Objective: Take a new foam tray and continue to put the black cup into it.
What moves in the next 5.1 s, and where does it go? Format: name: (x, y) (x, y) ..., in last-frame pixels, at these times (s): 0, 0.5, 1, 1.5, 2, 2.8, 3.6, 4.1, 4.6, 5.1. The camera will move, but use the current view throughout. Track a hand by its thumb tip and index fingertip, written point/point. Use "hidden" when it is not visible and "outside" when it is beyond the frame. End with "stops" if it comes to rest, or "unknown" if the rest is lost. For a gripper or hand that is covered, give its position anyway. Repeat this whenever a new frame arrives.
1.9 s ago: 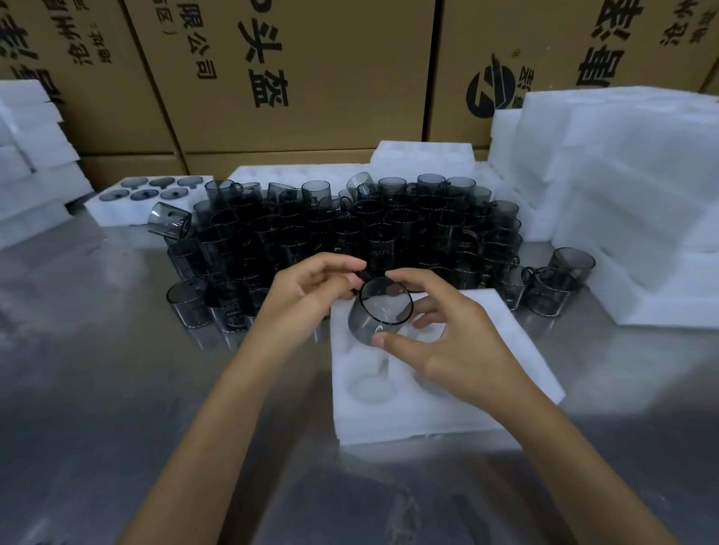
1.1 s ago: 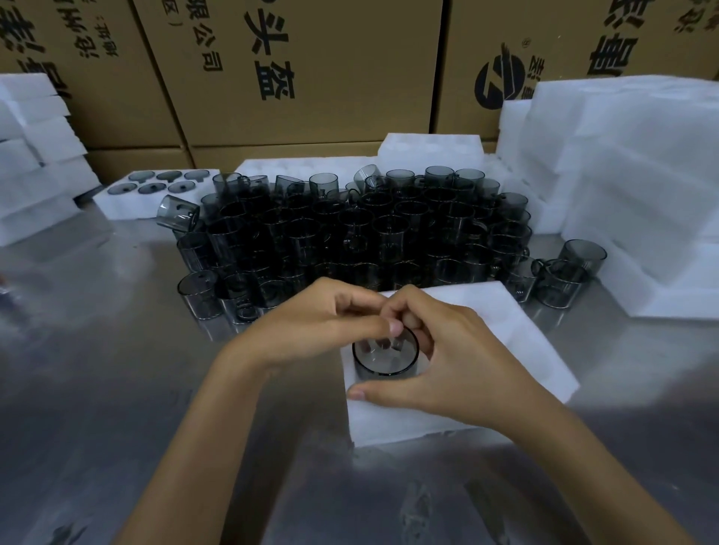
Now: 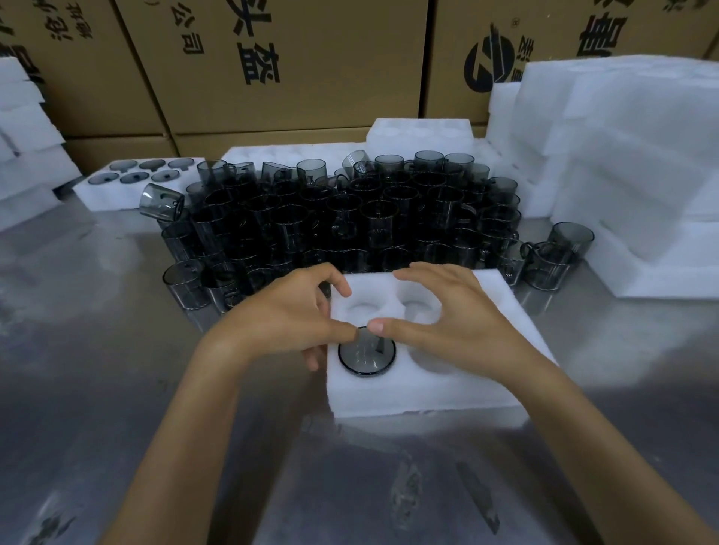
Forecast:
white foam tray: (433, 340) (410, 334) (416, 336) stops
smoky black glass cup: (380, 220) (382, 224) (379, 220) (410, 266) (422, 329) (420, 330) (422, 330) (424, 328) (429, 336) (425, 338)
left hand: (361, 336)/(353, 297) (358, 288)/(336, 292) (366, 260)/(355, 194) (395, 292)/(407, 235) (413, 334)/(414, 299) (411, 357)/(423, 301) (431, 368)/(437, 291) (421, 356)/(433, 293) (435, 373)/(437, 312) (418, 353)/(427, 320)
right hand: (371, 331)/(386, 270) (379, 230)/(384, 212) (386, 253)/(393, 236) (390, 296)/(414, 241) (435, 290)/(437, 300) (430, 309)/(421, 275) (431, 305)/(420, 283) (441, 298)/(424, 281) (442, 297)/(425, 280) (524, 272)/(513, 247)

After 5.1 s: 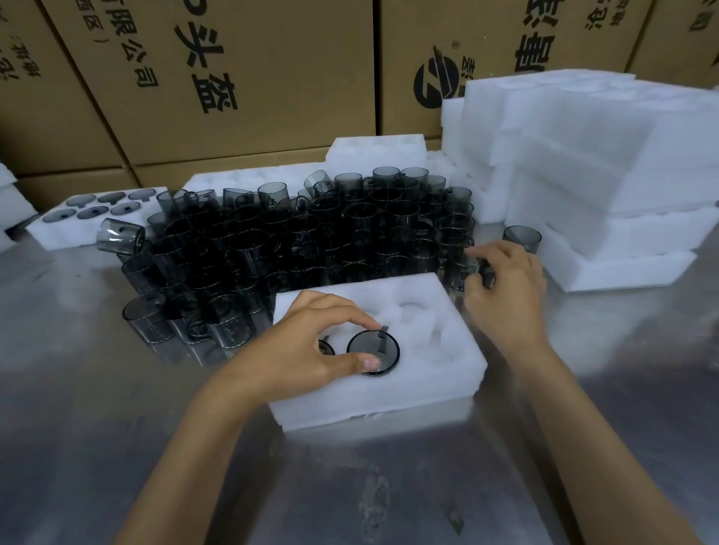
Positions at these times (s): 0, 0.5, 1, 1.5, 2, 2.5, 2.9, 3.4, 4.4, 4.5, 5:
smoky black glass cup: (461, 275) (477, 282) (407, 246) (335, 266) (433, 308) (442, 329) (444, 336) (437, 340) (430, 345) stops
smoky black glass cup: (250, 249) (250, 249) (250, 249) (250, 249) (250, 249) (250, 249) (250, 249) (250, 249) (249, 257) (252, 259) (272, 253)
left hand: (377, 365)/(384, 332) (380, 339)/(380, 338) (369, 290)/(355, 239) (375, 289)/(322, 245) (426, 337)/(418, 277) (436, 355)/(427, 293) (438, 337)/(427, 304) (430, 353)/(423, 317) (262, 269)/(251, 251) (264, 271)/(249, 257) (275, 274)/(253, 264)
right hand: (476, 277)/(465, 254) (453, 285)/(467, 277) (424, 253)/(418, 251) (365, 288)/(363, 269) (444, 284)/(428, 275) (444, 297)/(426, 293) (437, 306)/(432, 286) (437, 325)/(425, 295) (414, 299)/(414, 300) (414, 298)/(414, 299) (386, 259)/(377, 236)

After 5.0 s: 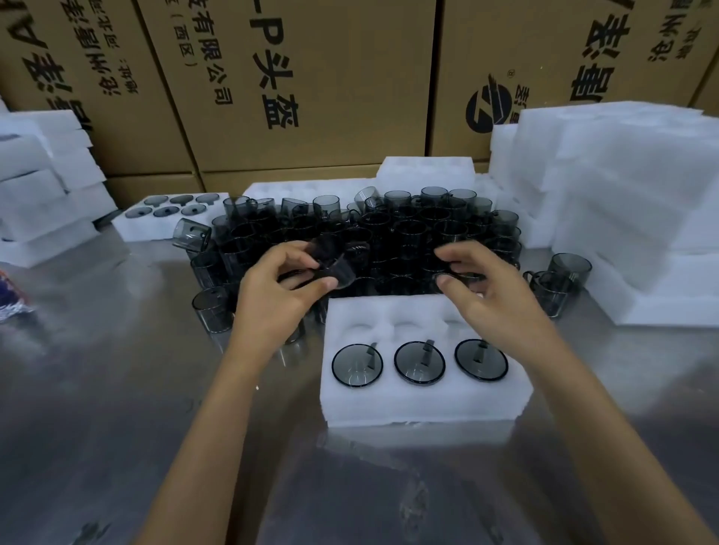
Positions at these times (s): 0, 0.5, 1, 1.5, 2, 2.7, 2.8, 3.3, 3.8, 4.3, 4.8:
smoky black glass cup: (335, 261) (364, 273) (354, 303) (355, 316) (367, 312) stops
smoky black glass cup: hidden hidden hidden hidden (354, 245) (413, 254) (420, 261) (413, 302) (411, 314) (416, 312) (416, 312)
left hand: (333, 280)/(316, 269) (364, 301)/(358, 239) (338, 287)/(344, 267) (343, 307)/(351, 285) (348, 253)/(344, 221) (403, 281)/(402, 271) (401, 270)/(403, 258) (399, 300)/(397, 281) (394, 315)/(394, 299) (385, 310)/(391, 302) (382, 309)/(393, 303)
right hand: (439, 275)/(432, 253) (374, 299)/(370, 248) (340, 318)/(356, 275) (350, 322)/(358, 292) (381, 280)/(370, 279) (402, 282)/(409, 228) (403, 289)/(409, 245) (410, 325)/(398, 268) (406, 319)/(398, 289) (469, 263)/(471, 237) (468, 249)/(460, 263)

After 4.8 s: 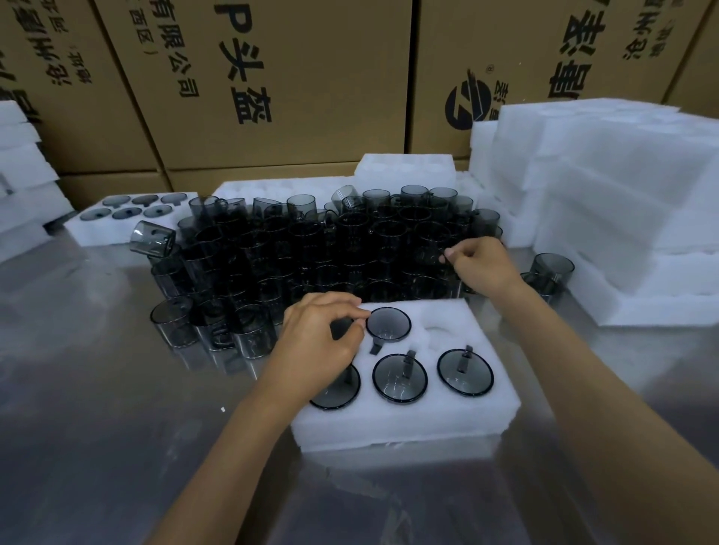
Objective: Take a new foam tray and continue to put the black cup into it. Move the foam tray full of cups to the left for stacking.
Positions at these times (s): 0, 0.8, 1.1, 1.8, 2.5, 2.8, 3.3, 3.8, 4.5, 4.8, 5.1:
white foam tray: (402, 372) (402, 372) (402, 372) (402, 372) (402, 372) (402, 372) (402, 372) (421, 362) (315, 166) (152, 129) (127, 161)
smoky black glass cup: (431, 244) (372, 270) (397, 280) (432, 309) (430, 319) (426, 320) (170, 176) stops
left hand: (360, 318)/(371, 312) (366, 299)/(355, 238) (390, 315)/(389, 246) (435, 302)/(449, 282) (429, 297)/(437, 285) (427, 307)/(433, 284) (424, 305)/(420, 290) (392, 274)/(396, 245) (312, 176)/(301, 174) (179, 109)/(161, 127) (148, 141)/(153, 152)
right hand: (450, 251)/(441, 266) (389, 303)/(399, 291) (407, 316)/(399, 246) (453, 314)/(447, 291) (455, 302)/(448, 305) (452, 311)/(440, 300) (456, 304)/(453, 310) (463, 305)/(453, 306) (404, 160)/(397, 178) (351, 163)/(341, 168) (379, 159)/(365, 152)

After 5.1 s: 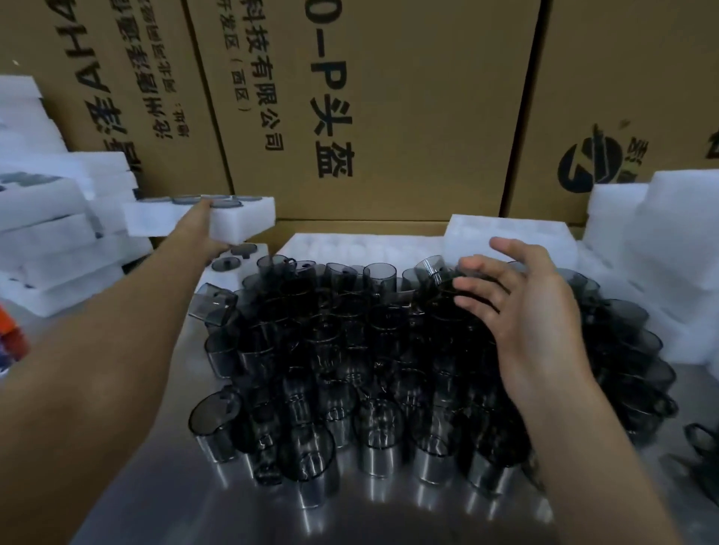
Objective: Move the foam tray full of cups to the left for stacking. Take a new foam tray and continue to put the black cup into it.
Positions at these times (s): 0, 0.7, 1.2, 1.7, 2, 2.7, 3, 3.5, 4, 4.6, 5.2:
white foam tray: (202, 217) (200, 250) stops
white foam tray: (509, 240) (509, 240) (525, 242) (552, 146) (636, 208) outside outside stops
smoky black glass cup: hidden hidden hidden hidden hidden hidden (249, 399) (266, 368) (551, 540) outside outside
left hand: (225, 198)/(229, 210) (287, 213)/(271, 211) (457, 252)/(467, 242) (465, 202)/(465, 192) (481, 275)/(477, 258) outside/(474, 520) (407, 422)/(397, 414) (271, 372)/(256, 358) (506, 473)/(474, 394) outside/(508, 445) outside/(469, 430)
right hand: (508, 249)/(487, 237) (512, 258)/(490, 249) (592, 274)/(576, 263) (629, 255)/(622, 247) outside outside outside (705, 481)/(673, 498) (517, 448)/(515, 424) (519, 521)/(559, 435) (487, 538)/outside

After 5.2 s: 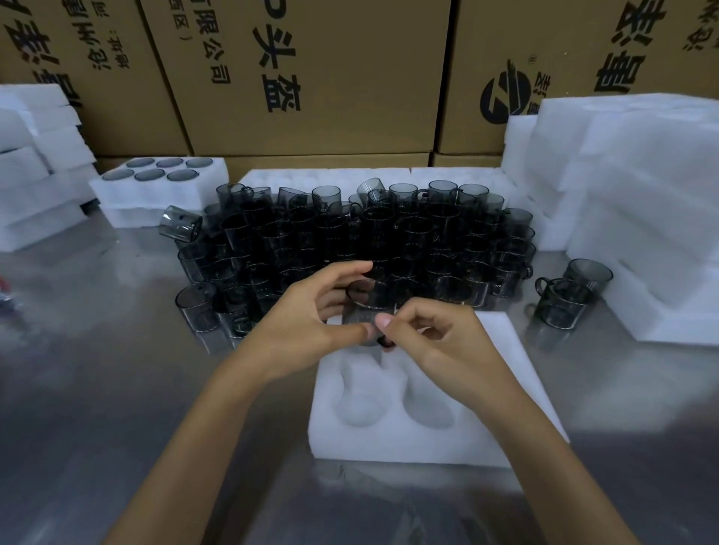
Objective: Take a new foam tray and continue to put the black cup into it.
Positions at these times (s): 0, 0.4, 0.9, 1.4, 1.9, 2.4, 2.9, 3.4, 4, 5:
smoky black glass cup: (368, 310) (366, 329) (363, 335) (379, 332) stops
smoky black glass cup: hidden hidden (263, 252) (269, 248) (380, 247) (428, 305) (418, 295) (425, 320) (422, 331) (411, 331)
left hand: (372, 332)/(375, 266) (368, 352)/(376, 292) (362, 343)/(373, 303) (288, 260)/(277, 230) (368, 267)/(366, 256) (431, 328)/(427, 250) (402, 326)/(430, 255) (418, 348)/(428, 284) (418, 334)/(425, 301) (440, 260)/(412, 253)
right hand: (379, 314)/(384, 339) (389, 320)/(382, 301) (382, 334)/(372, 309) (383, 332)/(372, 312) (438, 291)/(440, 240) (462, 298)/(452, 295) (447, 320)/(447, 320) (447, 334)/(450, 349) (435, 334)/(428, 314) (506, 291)/(491, 289)

